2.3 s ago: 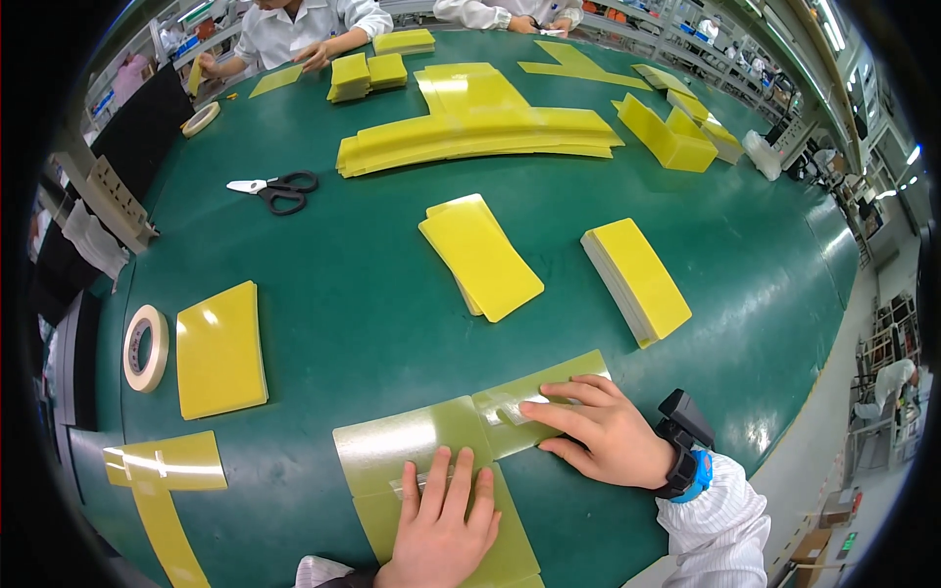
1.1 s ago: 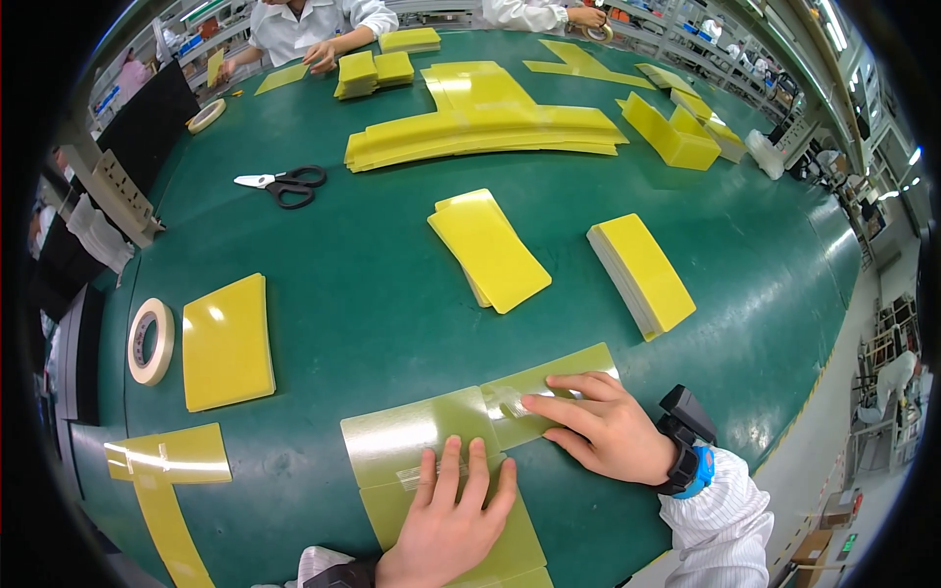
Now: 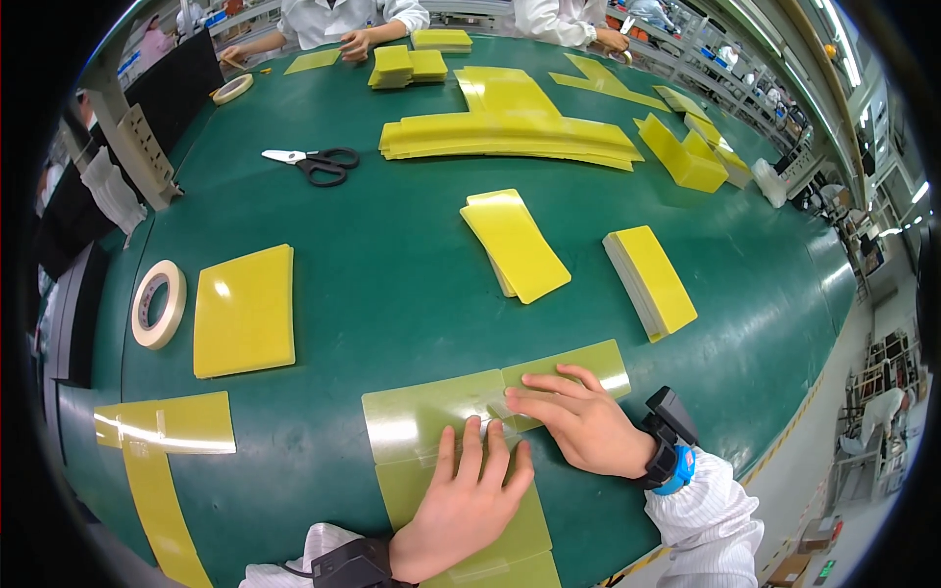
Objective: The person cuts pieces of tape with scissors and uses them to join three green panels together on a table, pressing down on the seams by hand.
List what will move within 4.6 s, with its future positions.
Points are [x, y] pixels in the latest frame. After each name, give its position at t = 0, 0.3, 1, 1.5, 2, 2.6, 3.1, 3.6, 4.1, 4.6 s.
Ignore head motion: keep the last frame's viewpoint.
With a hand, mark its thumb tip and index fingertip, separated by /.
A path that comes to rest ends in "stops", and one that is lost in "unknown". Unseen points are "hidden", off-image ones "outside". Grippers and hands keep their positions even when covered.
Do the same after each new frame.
left hand: [503, 485]/[516, 449] [506, 484]/[519, 449] [504, 484]/[517, 449] [505, 484]/[517, 449] [511, 478]/[517, 449] [509, 475]/[514, 448] [508, 475]/[515, 448] [507, 472]/[514, 446] [500, 473]/[512, 441] [491, 463]/[492, 437]
right hand: [547, 421]/[507, 402] [543, 423]/[512, 400] [515, 393]/[520, 392] [513, 392]/[519, 391] [509, 395]/[519, 392] [510, 394]/[525, 381] [514, 383]/[532, 358] [498, 384]/[514, 358] [532, 347]/[536, 337] [633, 309]/[664, 275]

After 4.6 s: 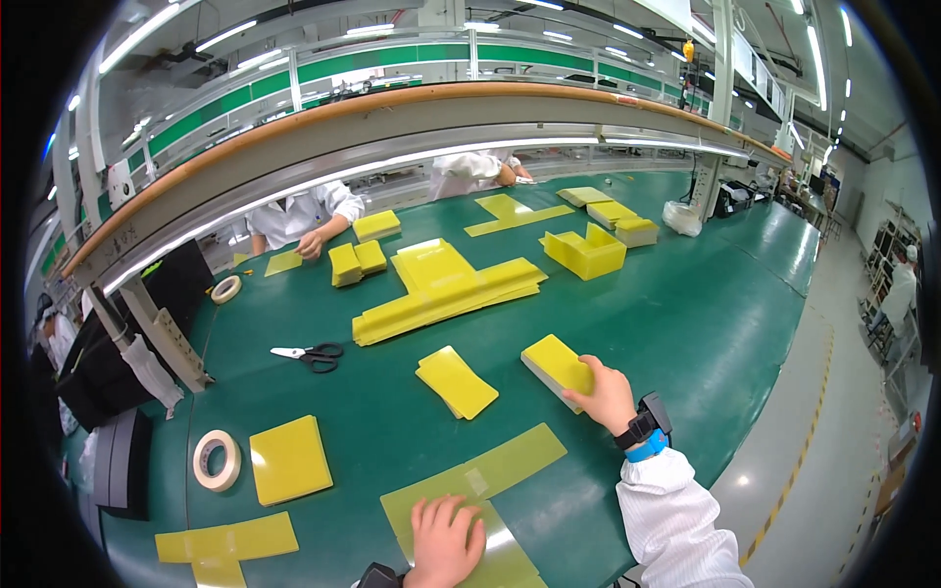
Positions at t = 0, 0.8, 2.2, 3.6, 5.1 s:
narrow translucent green panel: [563, 366] [470, 435] [349, 529] stops
left hand: [478, 525]/[472, 507] [370, 544]/[353, 523] [371, 551]/[360, 519] [371, 550]/[360, 521] [408, 569]/[375, 544]
right hand: [564, 394]/[582, 359] [509, 459]/[501, 418] [509, 530]/[473, 490] [514, 529]/[477, 489] [528, 533]/[501, 494]

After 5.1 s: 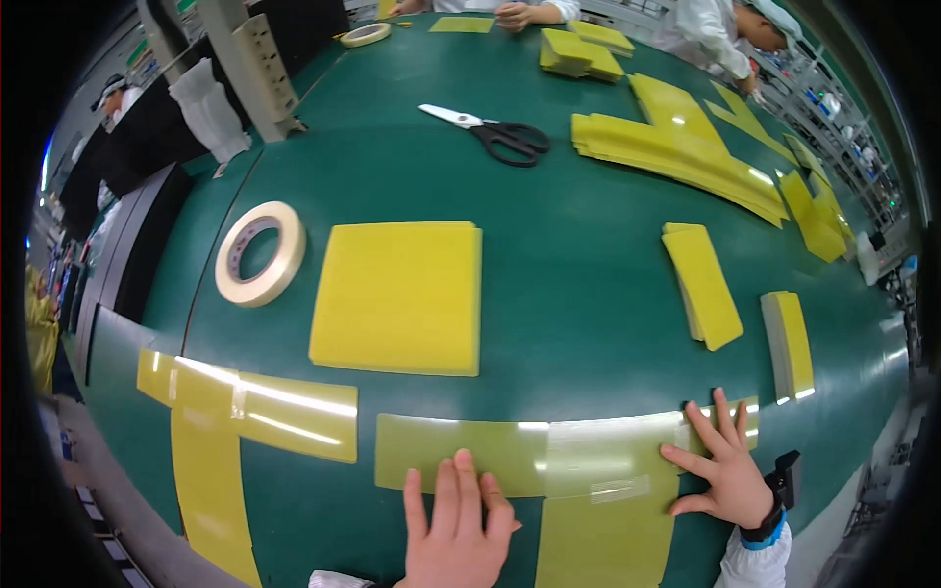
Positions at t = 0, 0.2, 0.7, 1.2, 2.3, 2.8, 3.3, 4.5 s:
left hand: [512, 521]/[489, 478] [497, 508]/[487, 474] [475, 495]/[477, 471] [482, 493]/[476, 479] [484, 490]/[476, 479] [483, 489]/[476, 478] [486, 484]/[481, 467] outside
right hand: [665, 520]/[664, 454] [662, 522]/[658, 456] [659, 515]/[655, 448] [660, 515]/[657, 448] [660, 514]/[656, 447] [660, 514]/[658, 447] [560, 539]/[546, 472] [563, 527]/[557, 454]

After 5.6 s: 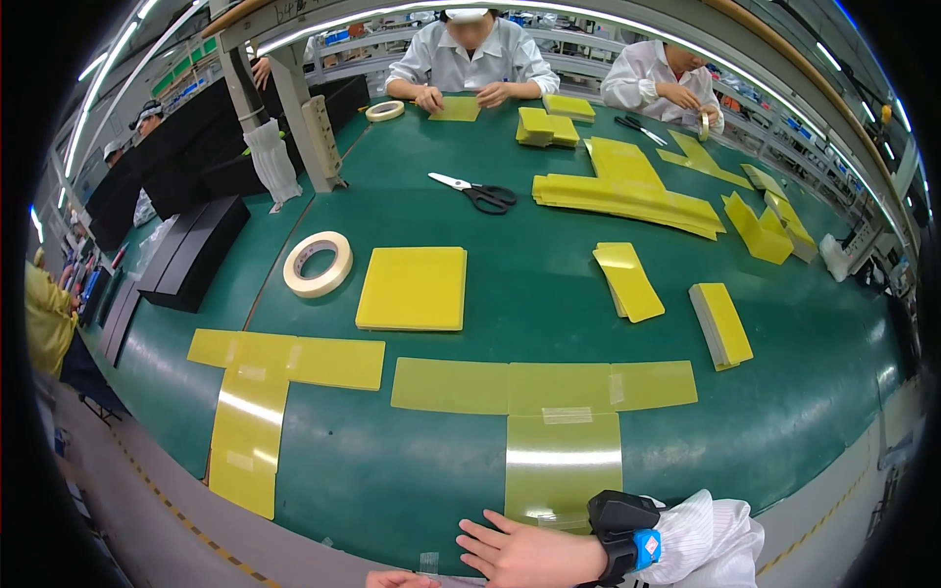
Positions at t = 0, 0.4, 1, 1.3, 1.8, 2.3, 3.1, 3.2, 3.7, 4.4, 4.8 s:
strip of clear tape: [428, 563] [429, 564] [427, 566] [299, 552] [511, 449] [549, 334] [508, 387] [508, 387] [508, 384] stops
left hand: [428, 578]/[434, 587] [419, 572]/[424, 584] [412, 558]/[422, 572] [284, 550]/outside [497, 476]/[507, 475] [445, 390]/[473, 394] [499, 451]/[498, 431] [498, 451]/[497, 432] [498, 450]/[494, 433] [512, 459]/[514, 421] [518, 464]/[508, 414]
right hand: [493, 578]/[472, 552] [496, 577]/[477, 551] [496, 582]/[474, 549] [501, 574]/[476, 537] [513, 429]/[514, 418] [565, 328]/[570, 322] [513, 384]/[519, 385] stops

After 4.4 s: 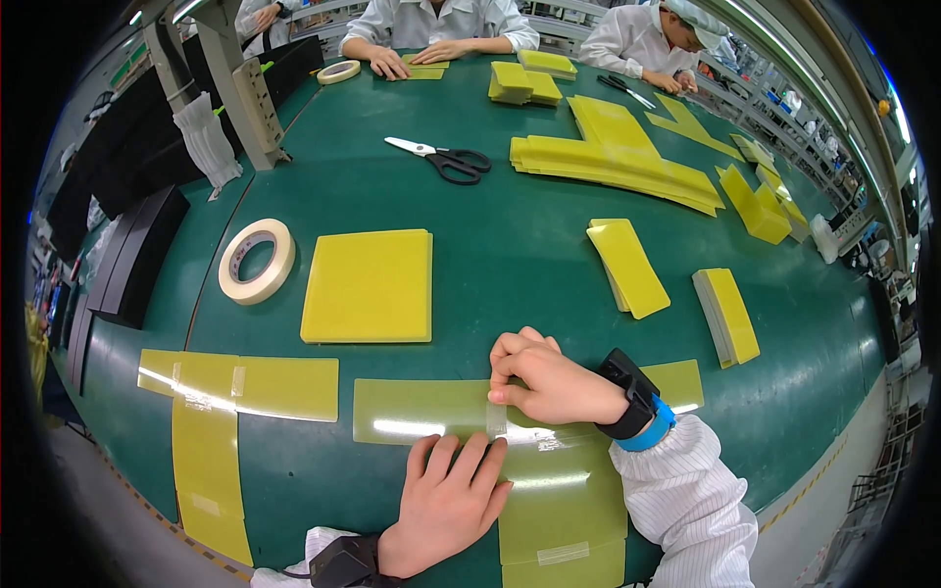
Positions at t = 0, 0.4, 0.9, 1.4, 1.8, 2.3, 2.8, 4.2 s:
large translucent green taped panel: [560, 478] [560, 478] [560, 478] [560, 478] [560, 478] [560, 478] [560, 478] [566, 545]
narrow translucent green panel: [660, 388] [660, 388] [660, 388] [660, 388] [660, 388] [660, 388] [660, 388] [667, 454]
narrow translucent green panel: [423, 412] [423, 412] [423, 412] [423, 412] [423, 412] [423, 412] [423, 412] [425, 485]
strip of clear tape: [496, 416] [497, 415] [496, 416] [496, 417] [505, 420] [505, 420] [505, 420] [507, 496]
left hand: [502, 485]/[502, 445] [509, 489]/[494, 436] [512, 492]/[491, 439] [512, 493]/[493, 438] [512, 490]/[494, 434] [512, 490]/[499, 440] [498, 483]/[501, 463] outside
right hand: [495, 400]/[503, 399] [496, 400]/[504, 400] [496, 401]/[505, 399] [496, 401]/[503, 395] [504, 383]/[517, 362] [485, 404]/[509, 373] [536, 366]/[538, 349] [577, 566]/[558, 516]

